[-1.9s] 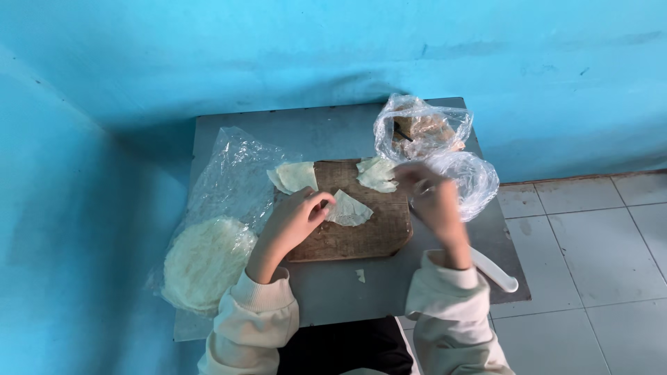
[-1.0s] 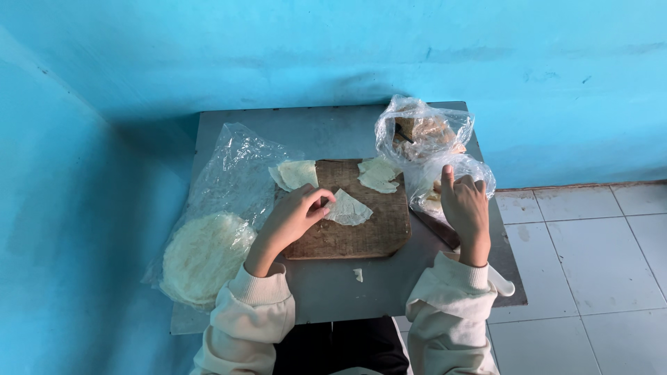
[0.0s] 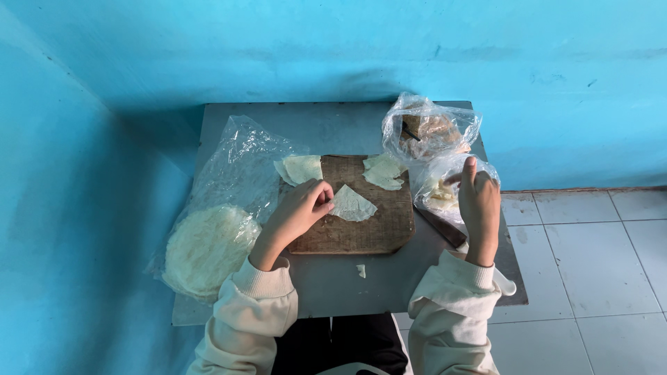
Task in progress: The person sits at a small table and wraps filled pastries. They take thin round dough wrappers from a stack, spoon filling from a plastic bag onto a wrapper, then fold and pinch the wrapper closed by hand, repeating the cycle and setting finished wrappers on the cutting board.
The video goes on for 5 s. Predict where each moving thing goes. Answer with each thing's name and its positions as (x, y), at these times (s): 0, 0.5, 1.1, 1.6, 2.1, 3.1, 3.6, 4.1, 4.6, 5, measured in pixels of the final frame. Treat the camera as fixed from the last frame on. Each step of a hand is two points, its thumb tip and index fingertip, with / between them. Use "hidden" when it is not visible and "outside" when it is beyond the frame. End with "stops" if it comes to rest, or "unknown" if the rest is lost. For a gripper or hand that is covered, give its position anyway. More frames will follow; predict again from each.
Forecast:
wedge-shaped dough wrapper: (352, 205) (359, 188) (353, 180) (349, 177) (349, 170) (348, 162) (342, 160) (343, 154) (338, 148) (337, 144)
left hand: (335, 205)/(327, 197) (345, 189)/(337, 183) (341, 180)/(333, 173) (335, 179)/(336, 165) (332, 173)/(334, 160) (329, 163)/(330, 153) (323, 149)/(314, 152) (329, 152)/(317, 151) (327, 148)/(316, 148) (326, 148)/(314, 143)
right hand: (473, 157)/(448, 181) (372, 185)/(371, 173) (360, 181)/(353, 157) (359, 180)/(348, 156) (358, 170)/(350, 145) (384, 147)/(382, 134) (367, 170)/(364, 148) (368, 165)/(367, 142) (357, 165)/(354, 138) (356, 156)/(356, 128)

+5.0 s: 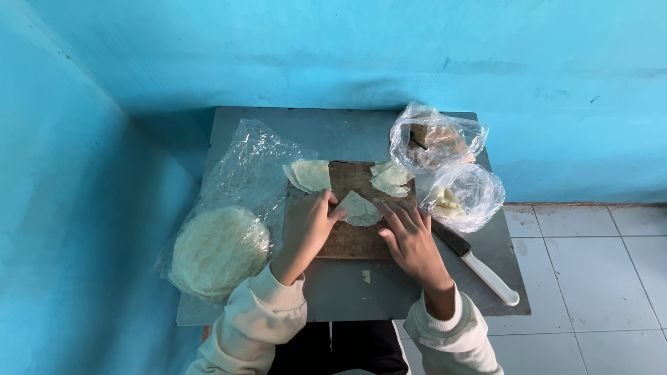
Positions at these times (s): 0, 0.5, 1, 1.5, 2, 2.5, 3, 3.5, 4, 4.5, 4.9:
wedge-shaped dough wrapper: (359, 210) (349, 202) (352, 203) (344, 206) (341, 204) (343, 203) (346, 202) (359, 200) (358, 202) (360, 202) (366, 204)
left hand: (346, 210)/(333, 204) (336, 199)/(325, 197) (338, 190)/(321, 198) (331, 197)/(319, 199) (327, 193)/(317, 196) (326, 190)/(319, 191) (334, 206)/(326, 188) (344, 199)/(338, 188) (341, 200)/(339, 191) (345, 200)/(341, 193) (352, 199)/(342, 200)
right hand: (379, 230)/(380, 199) (371, 216)/(372, 189) (372, 218)/(375, 187) (363, 223)/(367, 192) (366, 217)/(367, 190) (387, 215)/(372, 194) (390, 214)/(373, 198) (384, 208)/(383, 192) (381, 212)/(378, 195) (382, 212)/(381, 194) (410, 209)/(416, 196)

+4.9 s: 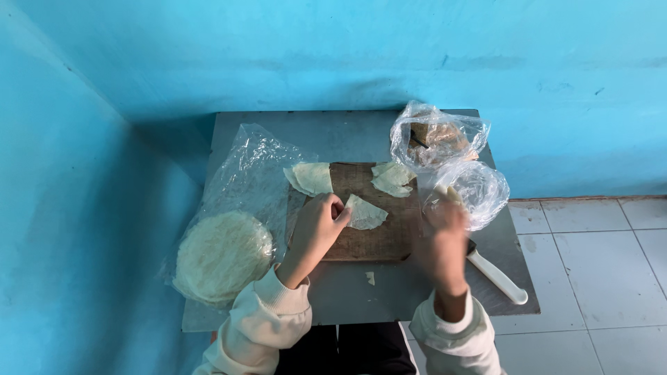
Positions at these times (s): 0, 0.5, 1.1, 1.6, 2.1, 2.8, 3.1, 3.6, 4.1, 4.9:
wedge-shaped dough wrapper: (364, 214) (369, 206) (370, 216) (369, 216) (372, 218) (371, 222) (357, 232) (366, 234) (383, 228) (382, 224)
small black spoon: (419, 141) (419, 141) (419, 141) (419, 141) (419, 141) (419, 141) (419, 141) (430, 141) (442, 141) (431, 152)
left hand: (350, 209)/(340, 211) (354, 201)/(345, 204) (356, 211)/(346, 214) (356, 211)/(346, 213) (359, 213)/(349, 215) (356, 217)/(343, 222) (343, 236)/(331, 233) (356, 240)/(335, 237) (368, 230)/(349, 238) (368, 227)/(349, 233)
right hand: (410, 218)/(415, 205) (480, 217)/(479, 204) (488, 226)/(483, 222) (480, 226)/(489, 226) (503, 226)/(503, 210) (493, 228)/(500, 227) (475, 229)/(481, 218) (430, 149)/(448, 137) (460, 140)/(466, 137) (445, 147)/(459, 144)

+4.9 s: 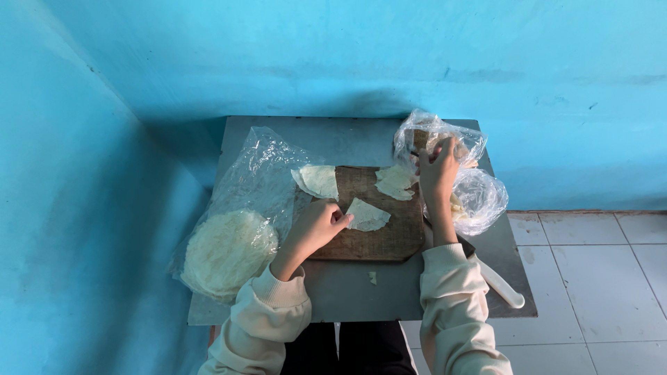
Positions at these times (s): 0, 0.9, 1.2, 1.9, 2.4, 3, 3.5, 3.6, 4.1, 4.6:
wedge-shaped dough wrapper: (366, 216) (367, 215) (368, 213) (371, 215) (375, 217) (377, 216) (377, 215) stops
small black spoon: (419, 156) (436, 161) (440, 160) (395, 211) (391, 214) stops
left hand: (353, 218)/(336, 223) (352, 213)/(337, 220) (352, 212)/(339, 218) (352, 216)/(345, 218) (357, 218)/(350, 219) stops
right hand: (424, 149)/(436, 147) (450, 161)/(463, 168) (455, 163)/(468, 171) (415, 207)/(429, 211) (410, 217)/(409, 210) stops

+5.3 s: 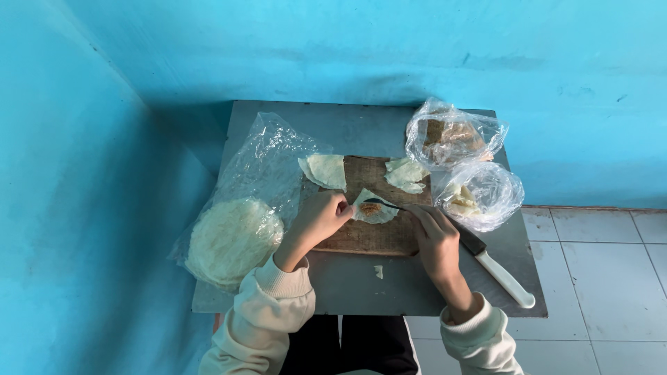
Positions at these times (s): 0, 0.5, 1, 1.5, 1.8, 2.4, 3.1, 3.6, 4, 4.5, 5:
small black spoon: (388, 204) (462, 151) (456, 148) (452, 144) (439, 162) (387, 205) (384, 207) (384, 208) (449, 142) hidden hidden
left hand: (354, 209)/(341, 214) (361, 208)/(346, 214) (359, 210)/(345, 215) (358, 215)/(341, 220) (353, 213)/(337, 219) (351, 214)/(338, 218) (352, 211)/(339, 216) (350, 211)/(338, 216) (349, 209)/(340, 211) (353, 214)/(344, 213) (370, 218)/(362, 213)
right hand: (409, 216)/(411, 205) (472, 169)/(473, 163) (443, 144)/(440, 141) (468, 147)/(466, 145) (462, 172)/(458, 170) (407, 208)/(407, 202) (406, 213)/(405, 204) (413, 222)/(403, 209) (462, 159)/(462, 146) (406, 187)/(411, 186) (399, 212)/(408, 206)

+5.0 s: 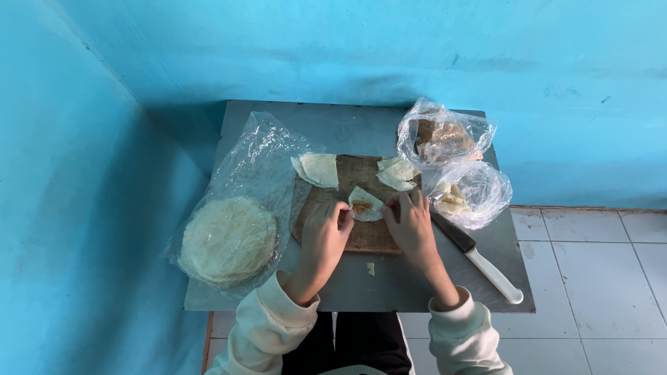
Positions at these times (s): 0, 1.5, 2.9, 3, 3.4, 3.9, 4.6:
left hand: (352, 214)/(345, 209) (352, 224)/(357, 211) (345, 215)/(361, 202) (348, 215)/(362, 203) (364, 217)/(365, 209) (363, 216)/(361, 209) (367, 212)/(364, 204)
right hand: (383, 209)/(391, 203) (370, 214)/(371, 203) (379, 214)/(369, 201) (381, 217)/(372, 202) (378, 218)/(379, 205) (378, 212)/(377, 201) (378, 204)/(385, 191)

